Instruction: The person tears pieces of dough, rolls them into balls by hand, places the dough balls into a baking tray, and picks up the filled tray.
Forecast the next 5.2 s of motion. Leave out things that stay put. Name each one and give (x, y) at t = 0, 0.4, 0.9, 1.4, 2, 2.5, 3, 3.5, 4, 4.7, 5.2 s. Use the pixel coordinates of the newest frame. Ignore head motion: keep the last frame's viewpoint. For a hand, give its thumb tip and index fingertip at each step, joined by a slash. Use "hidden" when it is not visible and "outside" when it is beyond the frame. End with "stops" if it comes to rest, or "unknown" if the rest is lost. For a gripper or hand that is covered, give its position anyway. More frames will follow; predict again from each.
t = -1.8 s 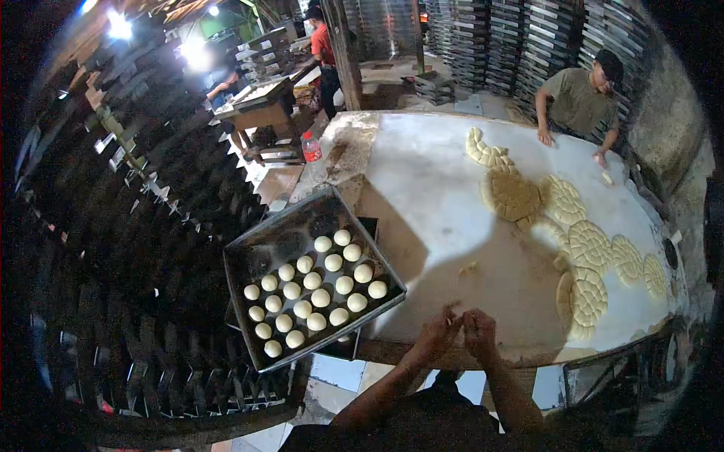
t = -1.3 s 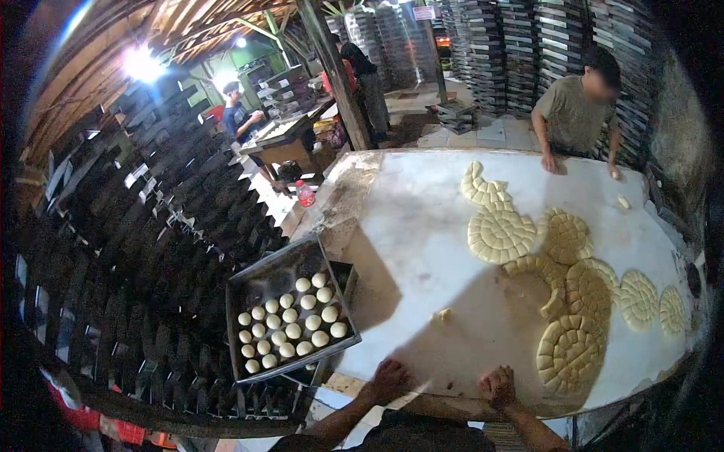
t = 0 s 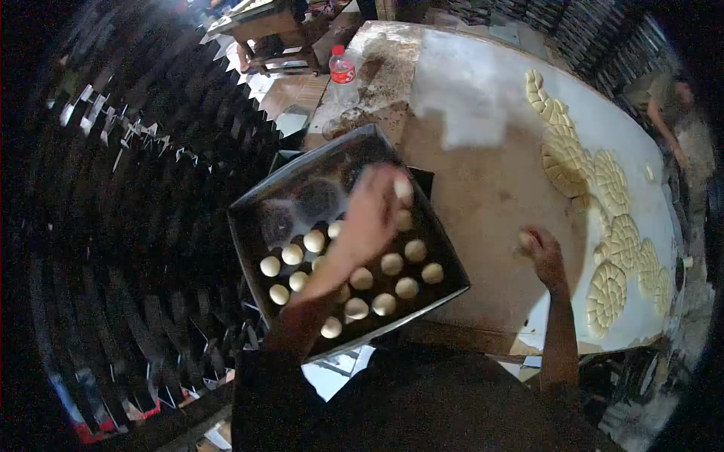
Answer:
small dough ball: (403, 188) (382, 173) stops
small dough ball: (526, 240) (365, 159) stops
small dough ball: hidden hidden hidden (541, 234) hidden hidden hidden hidden (341, 166) (351, 181) (351, 181)
small dough ball: hidden hidden hidden hidden (558, 302) (556, 292) (554, 283) (503, 244) (395, 174) (340, 166) (340, 166)
left hand: (399, 197)/(400, 176) (363, 158)/(353, 138) (575, 208)/(563, 202) (560, 241)/(547, 230) (474, 310)/(471, 297) (498, 301)/(497, 292) (502, 299)/(501, 288) (489, 301)/(491, 289) (337, 173)/(333, 151) (600, 231)/(600, 208) (575, 244)/(569, 223)
right hand: (525, 239)/(523, 230) (413, 192)/(416, 179) (574, 297)/(574, 298) (573, 291)/(575, 291) (561, 307)/(562, 305) (536, 307)/(541, 297) (552, 297)/(554, 295) (554, 283)/(554, 283) (378, 184)/(378, 162) (569, 291)/(570, 292) (576, 296)/(578, 296)

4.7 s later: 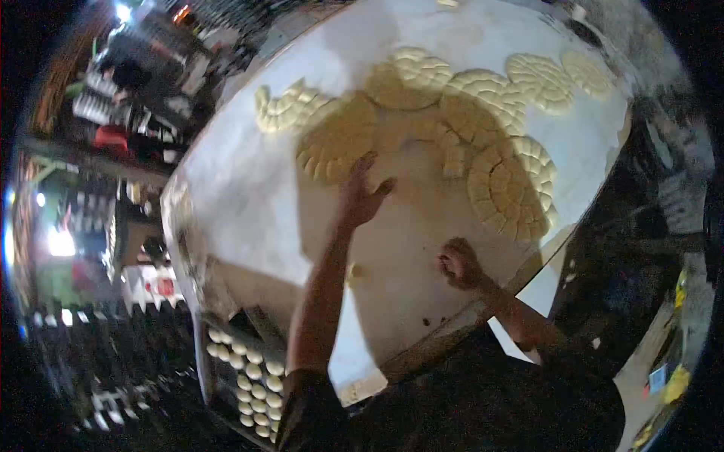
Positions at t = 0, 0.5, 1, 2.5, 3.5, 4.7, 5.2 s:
small dough ball: hidden (389, 194) (366, 302) hidden (217, 375) (226, 376) (226, 376)
small dough ball: hidden hidden (394, 286) hidden (257, 353) (216, 373) (216, 373)
small dough ball: hidden hidden hidden hidden hidden (384, 305) (433, 297)
left hand: (392, 183)/(372, 156) (407, 200)/(383, 190) (357, 328)/(351, 322) (326, 311)/(318, 306) (188, 386)/(177, 382) (368, 307)/(366, 295) (363, 361)/(357, 359)
right hand: (435, 261)/(442, 256) (457, 247)/(460, 244) (385, 314)/(390, 299) (403, 222)/(406, 213) (222, 391)/(215, 384) (405, 281)/(412, 273) (428, 305)/(439, 288)

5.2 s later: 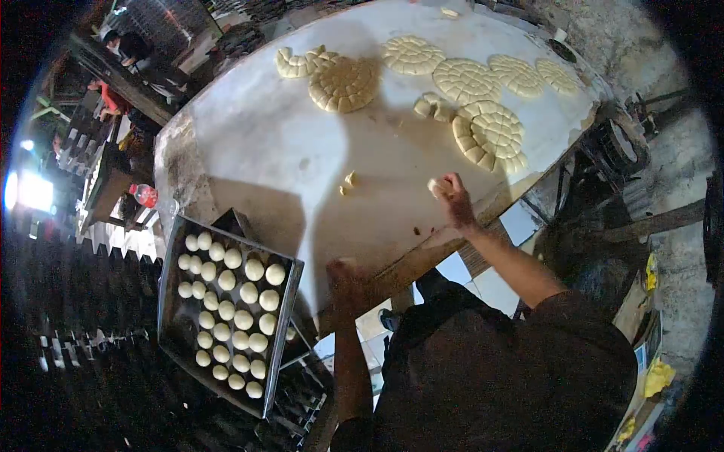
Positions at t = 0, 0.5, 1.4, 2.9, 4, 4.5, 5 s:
small dough ball: (437, 186) hidden hidden hidden (191, 331) stops
left hand: (359, 271)/(353, 269) (388, 235)/(379, 229) (347, 219)/(343, 213) (429, 111)/(425, 87) (351, 268)/(347, 266) (388, 221)/(379, 218) (353, 244)/(347, 239)
right hand: (434, 188)/(441, 181) (427, 212)/(426, 205) (402, 153)/(402, 154) (443, 158)/(445, 158) (437, 193)/(440, 191) (421, 200)/(423, 191) (426, 178)/(427, 171)

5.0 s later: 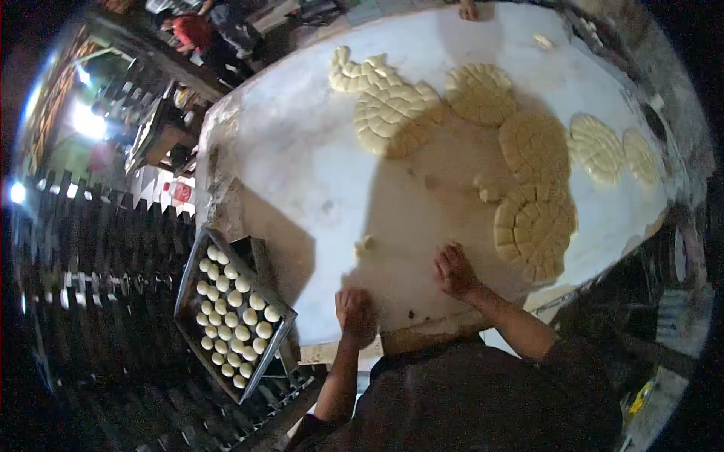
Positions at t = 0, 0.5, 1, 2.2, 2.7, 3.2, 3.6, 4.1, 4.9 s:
small dough ball: hidden hidden hidden (473, 194) (349, 301) hidden hidden hidden (180, 323)
small dough ball: hidden hidden hidden hidden (383, 289) hidden hidden hidden (253, 276)
left hand: (353, 297)/(350, 290) (371, 309)/(366, 293) (199, 331)/(193, 324) (481, 199)/(469, 189) (353, 299)/(356, 289) (345, 302)/(338, 295) (346, 310)/(345, 303) (313, 298)/(314, 291) (187, 328)/(181, 320)
right hand: (441, 263)/(444, 258) (437, 241)/(439, 237) (182, 315)/(174, 304) (466, 260)/(470, 260) (375, 294)/(379, 287) (460, 276)/(473, 269) (459, 268)/(466, 261) (460, 229)/(463, 229) (242, 286)/(242, 274)

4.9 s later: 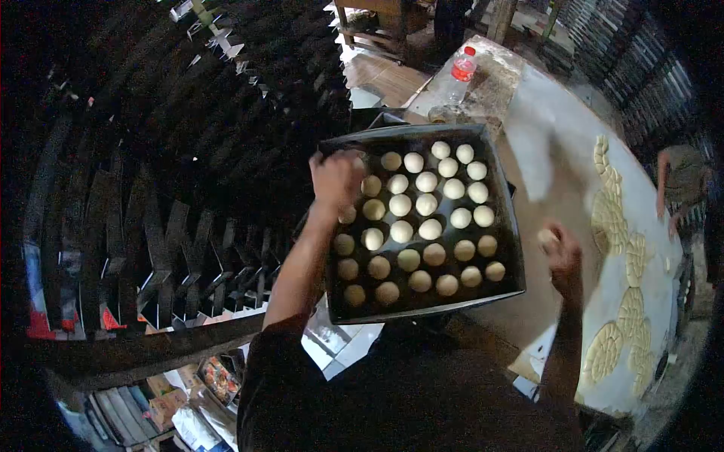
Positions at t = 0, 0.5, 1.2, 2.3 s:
small dough ball: (547, 238) (367, 160) stops
left hand: (355, 176)/(355, 160) (304, 231)/(281, 210) (395, 279)/(379, 255) (273, 232)/(283, 227)
right hand: (548, 240)/(547, 228) (458, 181)/(461, 165) (556, 321)/(562, 312) (552, 334)/(564, 334)

